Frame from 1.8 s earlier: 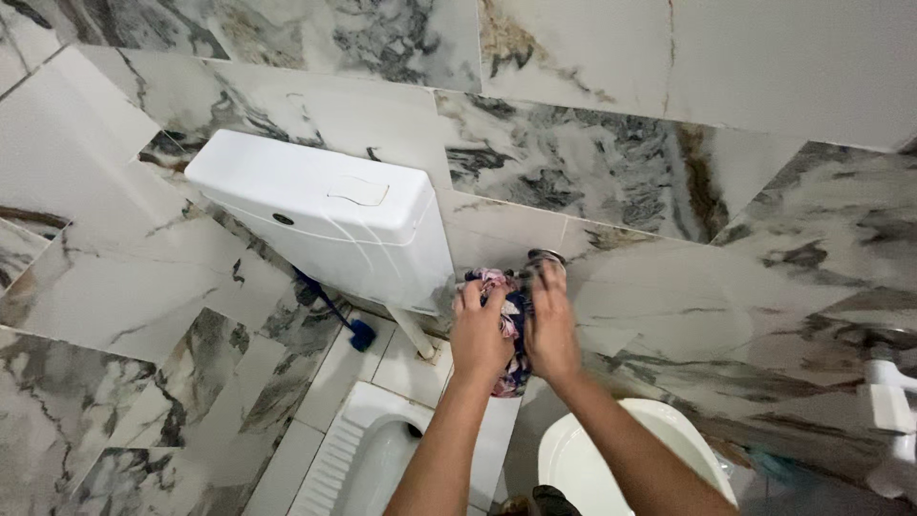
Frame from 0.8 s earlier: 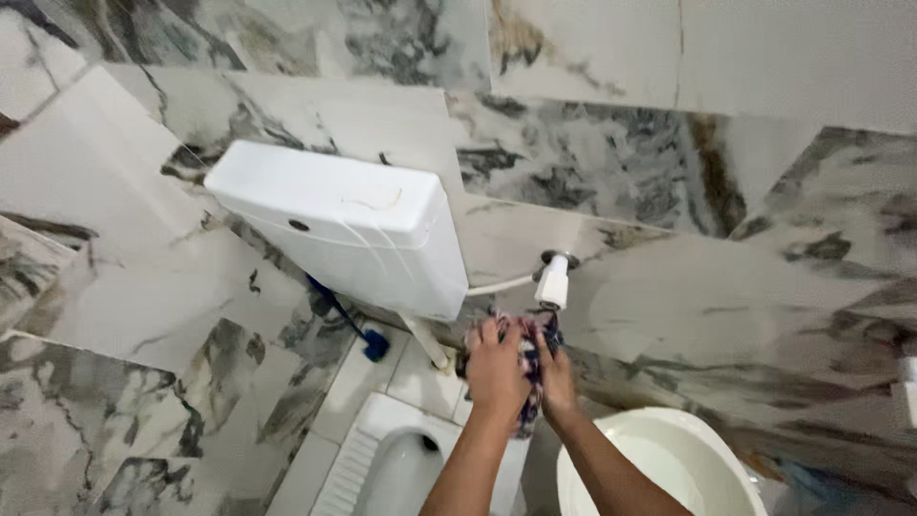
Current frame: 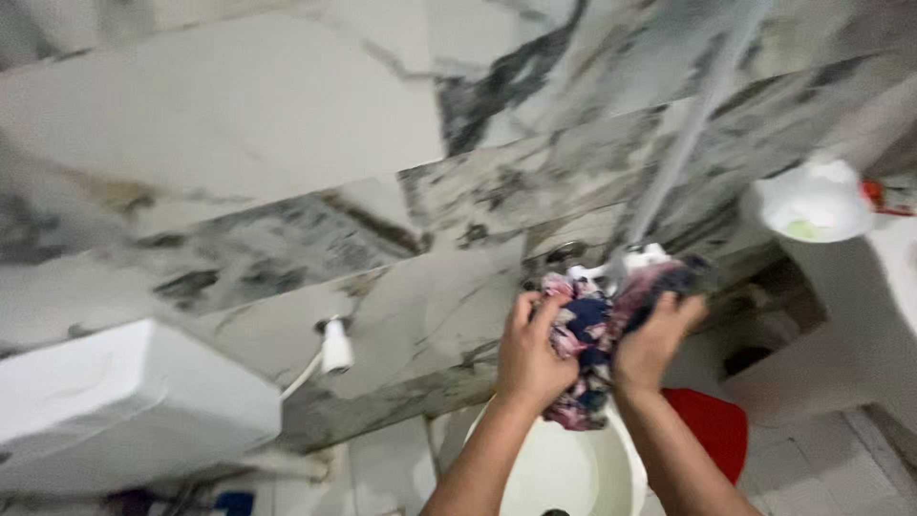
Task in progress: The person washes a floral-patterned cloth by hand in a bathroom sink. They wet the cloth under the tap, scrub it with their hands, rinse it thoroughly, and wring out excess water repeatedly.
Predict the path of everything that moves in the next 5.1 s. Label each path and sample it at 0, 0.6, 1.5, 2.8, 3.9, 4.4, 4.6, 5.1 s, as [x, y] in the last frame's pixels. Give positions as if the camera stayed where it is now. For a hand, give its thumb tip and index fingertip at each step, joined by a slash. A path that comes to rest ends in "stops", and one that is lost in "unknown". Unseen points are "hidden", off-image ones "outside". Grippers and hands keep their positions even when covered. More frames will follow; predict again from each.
navy and pink floral cloth: [590, 333] [625, 337] [654, 198] outside [646, 335] [634, 329] [639, 335] [641, 338]
left hand: [570, 348]/[564, 298] [613, 334]/[599, 283] [669, 183]/[626, 119] outside [666, 330]/[645, 279] [661, 344]/[633, 279] [655, 350]/[628, 283] [658, 363]/[628, 269]
right hand: [668, 298]/[674, 286] [613, 279]/[635, 262] [700, 109]/[721, 41] outside [690, 300]/[694, 285] [646, 288]/[627, 261] [647, 295]/[629, 265] [676, 306]/[680, 277]

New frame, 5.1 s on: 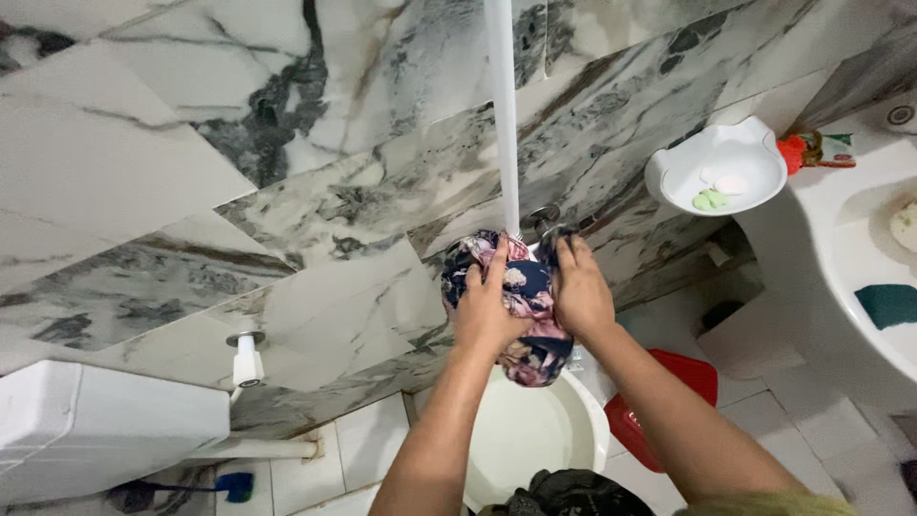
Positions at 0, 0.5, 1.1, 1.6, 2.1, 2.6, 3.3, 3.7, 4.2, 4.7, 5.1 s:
navy and pink floral cloth: [523, 301] [437, 328] [436, 329] [451, 346] [506, 384] [519, 376] [547, 374] [556, 361] [541, 377] [545, 396] [557, 371]
left hand: [534, 322]/[501, 241] [437, 329]/[412, 289] [433, 335]/[426, 289] [448, 345]/[447, 306] [502, 387]/[499, 335] [511, 381]/[503, 334] [530, 375]/[505, 342] [544, 369]/[524, 351] [538, 395]/[499, 370] [544, 403]/[505, 381] [561, 379]/[519, 367]
right hand: [557, 268]/[562, 241] [486, 304]/[489, 272] [460, 318]/[458, 270] [466, 333]/[473, 281] [544, 360]/[553, 333] [543, 305]/[544, 311] [553, 280]/[536, 282] [505, 280]/[498, 271] [512, 303]/[502, 320] [509, 337]/[512, 332] [514, 342]/[498, 337]

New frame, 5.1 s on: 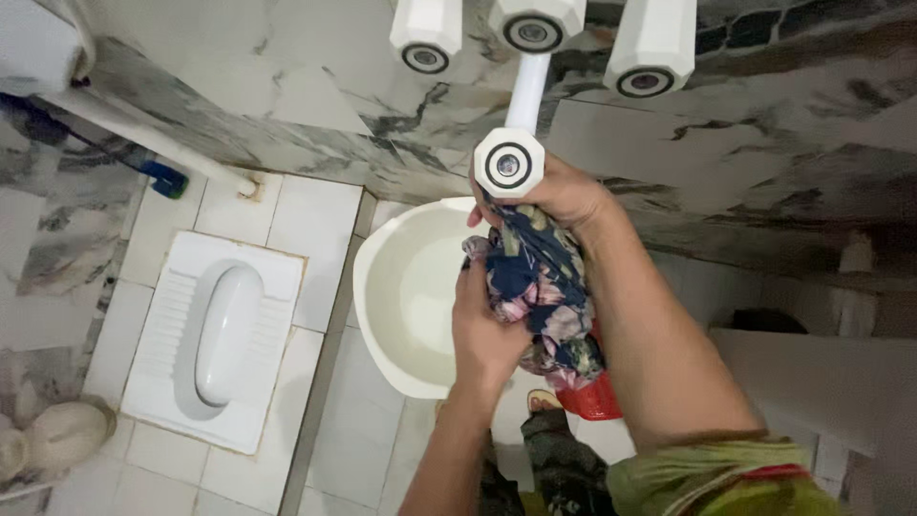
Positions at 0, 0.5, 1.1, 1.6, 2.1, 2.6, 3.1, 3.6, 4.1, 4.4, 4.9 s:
navy and pink floral cloth: [540, 291] [475, 293] [488, 295] [507, 284] [492, 313] [494, 324] [506, 324] [512, 229] [520, 179] [516, 203] [532, 178]
left hand: [540, 304]/[487, 251] [460, 312]/[425, 263] [472, 324]/[446, 270] [489, 319]/[451, 261] [486, 333]/[467, 264] [463, 369]/[436, 284] [478, 369]/[442, 286] [483, 253]/[409, 125] [495, 216]/[454, 86] [473, 183]/[476, 109] [480, 180]/[472, 103]
right hand: [494, 199]/[475, 180] [480, 187]/[505, 161] [476, 188]/[494, 173] [536, 195]/[525, 180] [517, 203]/[539, 136] [499, 185]/[515, 147] [488, 153]/[498, 134] [512, 37]/outside [558, 21]/outside [534, 39]/outside outside

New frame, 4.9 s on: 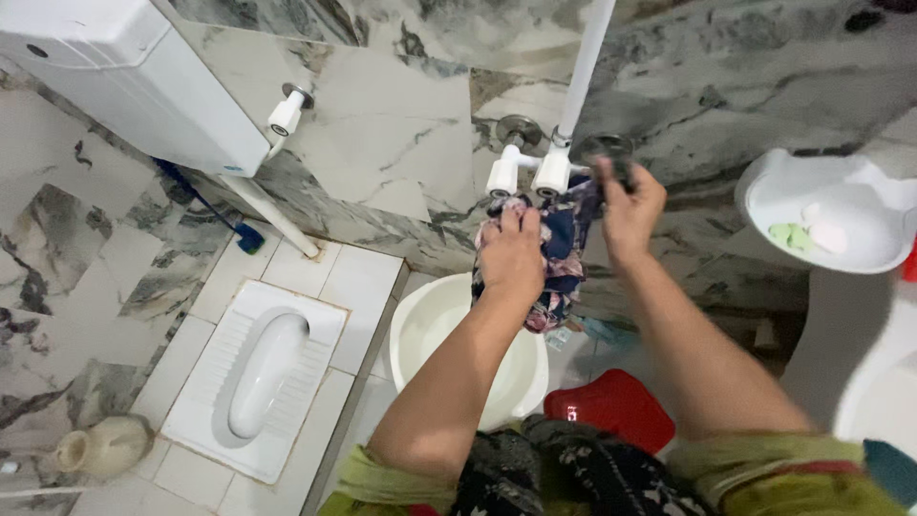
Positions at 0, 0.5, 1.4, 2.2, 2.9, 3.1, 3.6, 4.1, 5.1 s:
navy and pink floral cloth: [556, 251] [566, 251] [557, 276] [552, 268] [550, 259] [571, 267] [580, 254] [579, 258] [579, 245]
left hand: [530, 250]/[530, 216] [539, 262]/[523, 221] [540, 257]/[528, 215] [531, 254]/[520, 214] [531, 250]/[522, 215] [553, 279]/[531, 226] [556, 250]/[551, 209] [562, 250]/[552, 213] [548, 240]/[548, 216]
right hand: [596, 159]/[604, 164] [546, 131]/[549, 143] [533, 197]/[583, 163] [538, 215]/[551, 165] [555, 203]/[536, 170] [659, 216]/[658, 188] [583, 198]/[588, 152] [593, 208]/[595, 155] [610, 211]/[609, 168]

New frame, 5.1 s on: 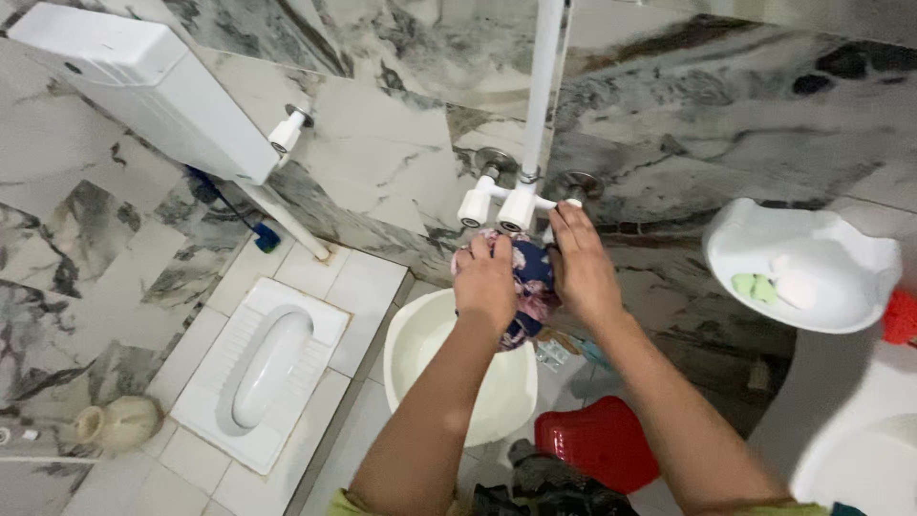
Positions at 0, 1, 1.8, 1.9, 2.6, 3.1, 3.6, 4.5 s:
navy and pink floral cloth: [527, 284] [428, 243] [434, 243] [436, 245] [430, 267] [492, 292] [515, 291] [525, 282]
left hand: [501, 276]/[501, 252] [411, 243]/[409, 190] [421, 243]/[421, 191] [422, 244]/[421, 192] [418, 253]/[426, 206] [476, 290]/[487, 237] [511, 293]/[498, 236] [496, 268]/[497, 246]
right hand: [558, 253]/[557, 212] [459, 204]/[469, 160] [464, 204]/[467, 148] [459, 203]/[463, 152] [463, 228]/[466, 183] [539, 245]/[588, 197] [548, 249]/[546, 205] [548, 246]/[554, 199]

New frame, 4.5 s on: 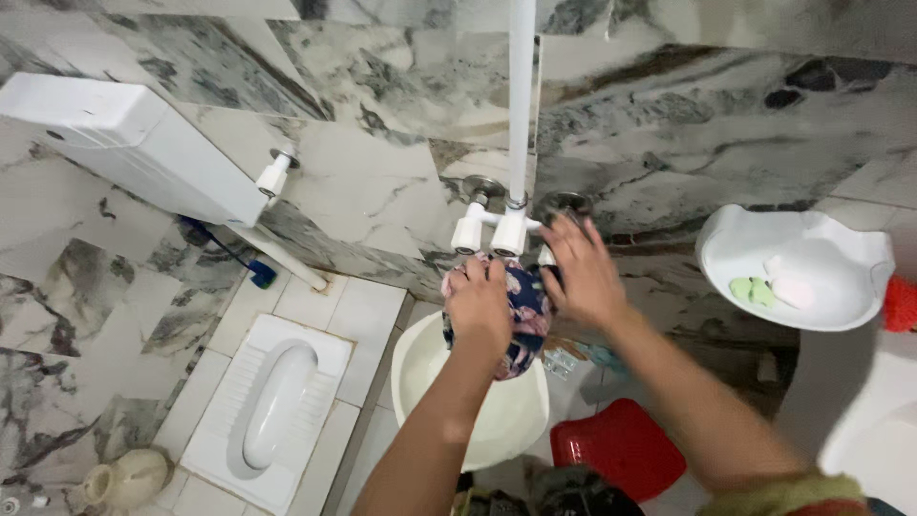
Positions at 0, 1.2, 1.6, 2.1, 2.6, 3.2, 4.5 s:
navy and pink floral cloth: [521, 308] [510, 328] [476, 296] [440, 275] [420, 286] [413, 279] [429, 241]
left hand: [491, 296]/[491, 274] [487, 324]/[487, 278] [469, 296]/[435, 257] [425, 275]/[399, 243] [413, 285]/[383, 244] [412, 281]/[390, 242] [423, 232]/[392, 169]
right hand: [542, 271]/[543, 224] [545, 297]/[548, 246] [463, 267]/[464, 224] [419, 257]/[436, 202] [412, 258]/[453, 196] [416, 243]/[470, 195] [481, 208]/[520, 110]

